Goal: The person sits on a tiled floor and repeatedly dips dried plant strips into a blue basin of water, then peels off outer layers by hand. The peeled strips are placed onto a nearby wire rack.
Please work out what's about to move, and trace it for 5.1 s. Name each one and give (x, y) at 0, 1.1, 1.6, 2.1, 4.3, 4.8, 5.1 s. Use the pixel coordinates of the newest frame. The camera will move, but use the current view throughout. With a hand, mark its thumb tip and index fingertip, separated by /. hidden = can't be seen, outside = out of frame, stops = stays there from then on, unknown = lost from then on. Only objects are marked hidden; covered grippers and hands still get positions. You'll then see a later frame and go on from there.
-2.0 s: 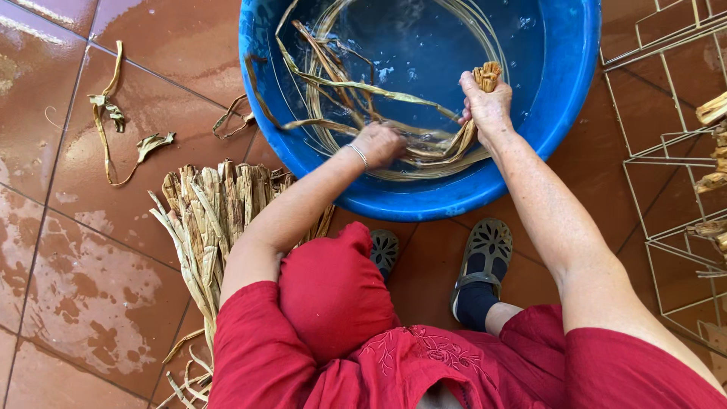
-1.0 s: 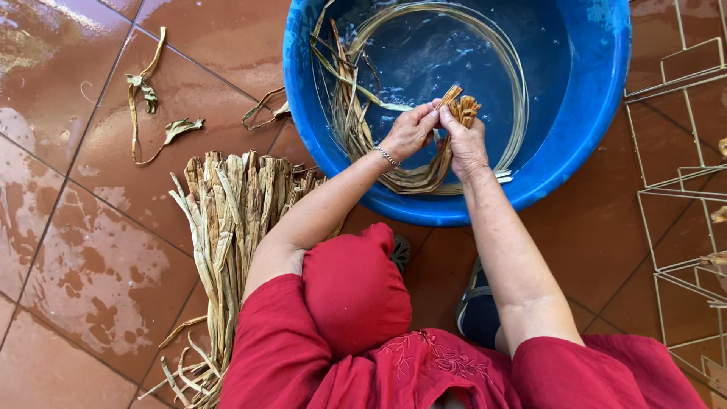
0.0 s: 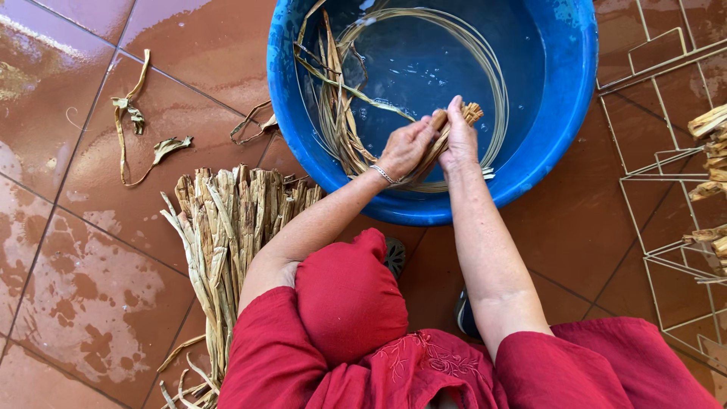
small bundle of wet tan plant strips: (354, 153) (470, 101) (557, 96) (573, 41) (547, 104) (514, 115) (604, 99)
left hand: (433, 124)/(436, 126) (456, 143)/(451, 145) (442, 167)/(437, 169) (386, 108)/(385, 112) (390, 121)/(383, 111) (341, 47)/(354, 31) unknown
right hand: (455, 96)/(441, 107) (612, 29)/(597, 35) outside outside outside (711, 109)/(694, 100) unknown

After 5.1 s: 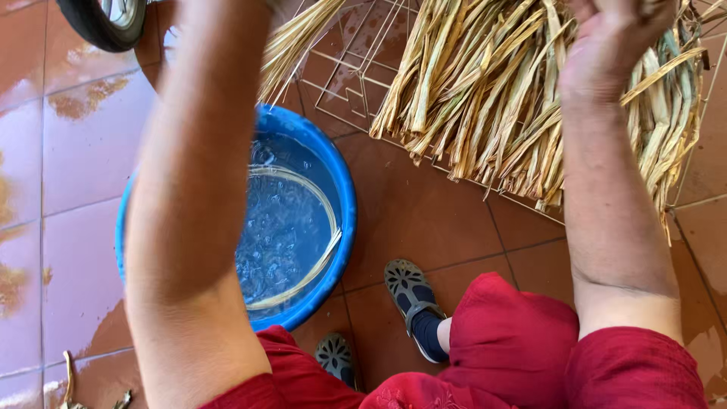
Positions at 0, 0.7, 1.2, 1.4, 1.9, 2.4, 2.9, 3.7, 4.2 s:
small bundle of wet tan plant strips: (335, 161) (424, 46) (369, 47) (374, 57) (378, 47) (372, 43) (362, 54) (397, 48) (385, 57)

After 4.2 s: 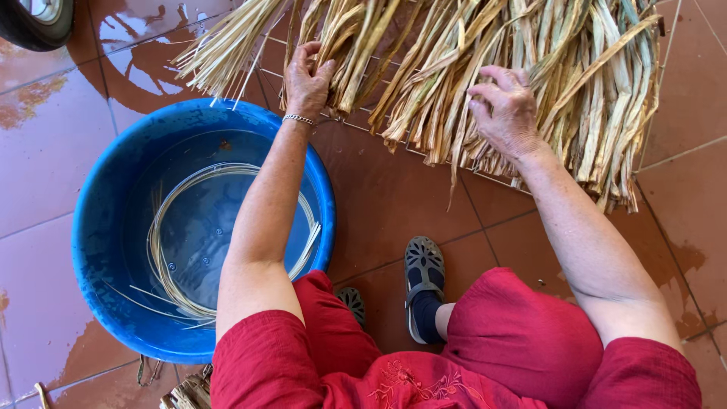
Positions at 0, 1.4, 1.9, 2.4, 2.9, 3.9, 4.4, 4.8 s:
small bundle of wet tan plant strips: (346, 40) (323, 43) stops
large bunch of flat tan plant strips: (528, 91) (528, 91) (528, 91) (528, 91) (528, 91) (550, 102) (512, 91) (528, 96)
single tan plant strip: hidden (481, 51) (482, 104) (461, 39) hidden hidden hidden hidden
left hand: (334, 67)/(321, 48) (421, 108)/(417, 81) (421, 156)/(425, 164) (405, 107)/(409, 114) (369, 101)/(361, 105) (361, 107)/(359, 95) (365, 110)/(360, 95) (464, 158)/(478, 119)
right hand: (473, 102)/(472, 96) (459, 92)/(466, 86) (540, 52)/(550, 40) unknown

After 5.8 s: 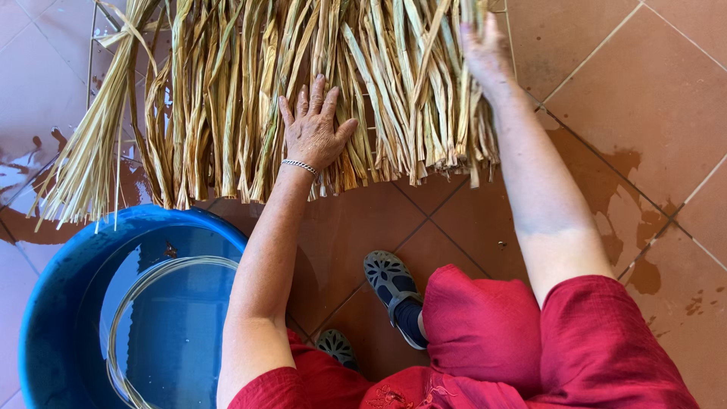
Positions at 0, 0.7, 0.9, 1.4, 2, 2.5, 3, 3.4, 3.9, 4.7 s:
small bundle of wet tan plant strips: (193, 105) (193, 105) (193, 105) (193, 105) (193, 105) (193, 105) (193, 105) (193, 105) (193, 105) (209, 108)
large bunch of flat tan plant strips: (409, 97) (415, 90) (412, 91) (413, 90) (410, 91) (406, 94) (407, 88) (403, 85) (401, 75) (392, 59)
left hand: (354, 121)/(333, 87) (352, 125)/(335, 87) (343, 125)/(331, 81) (384, 134)/(365, 76) (381, 113)/(361, 54) (386, 131)/(372, 127) (392, 137)/(395, 121) (336, 119)/(332, 98) (359, 120)/(349, 100) (216, 139)/(190, 134)
right hand: (460, 34)/(478, 16) (462, 35)/outside (463, 43)/(498, 8) (450, 61)/(447, 31) (390, 80)/(399, 83) (416, 43)/(415, 41) (379, 71)/(379, 60) (390, 87)/(385, 65) (377, 96)/(370, 77) (353, 128)/(339, 97)

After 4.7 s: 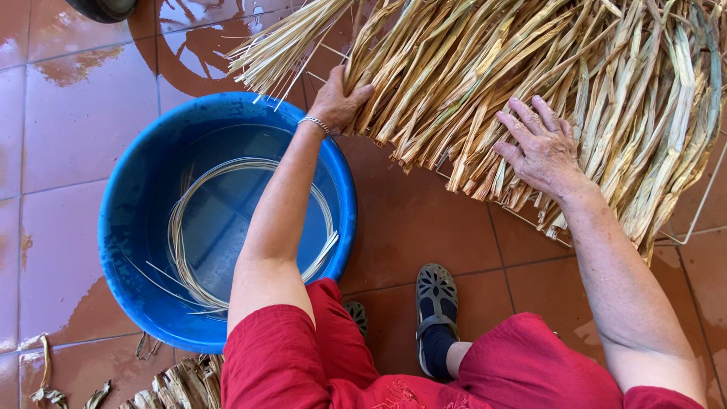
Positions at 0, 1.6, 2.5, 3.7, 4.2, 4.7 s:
coil of thin pale reeds: (250, 233) (236, 223) (225, 217) hidden (99, 182) outside
left hand: (369, 85)/(348, 68) (333, 232)/(325, 231) (302, 267)/(291, 259) unknown
right hand: (495, 149)/(500, 114) (515, 144)/(514, 125) (326, 235)/(324, 230) (345, 199)/(346, 198) (344, 208)/(345, 207) (344, 210)/(344, 209)

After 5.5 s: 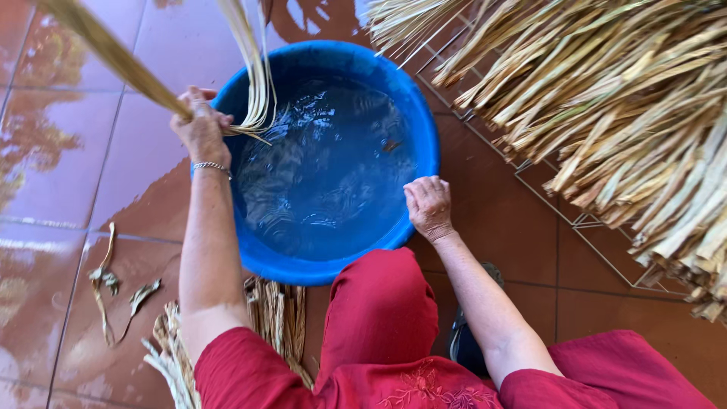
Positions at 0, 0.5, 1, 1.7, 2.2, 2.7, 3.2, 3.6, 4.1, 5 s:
coil of thin pale reeds: (187, 68) (149, 43) (181, 7) (226, 66) (230, 183) (193, 220) (191, 107) (430, 62) (461, 71) (437, 78)
left hand: (189, 83)/(206, 92) (136, 48)/(163, 59) (94, 52)/(121, 75) (121, 106)/(167, 121) (172, 240)/(212, 238) (175, 263)/(206, 259) (211, 161)/(211, 154) (380, 119)/(359, 125) (453, 151)/(442, 129) (433, 123)/(422, 122)
right hand: (406, 190)/(407, 187) (405, 190)/(405, 188) (397, 193)/(398, 190) (390, 168)/(390, 162) (367, 155)/(347, 147) (343, 175)/(336, 186) (360, 154)/(353, 155) (526, 107)/(517, 58) (556, 112)/(558, 59) (506, 81)/(498, 63)

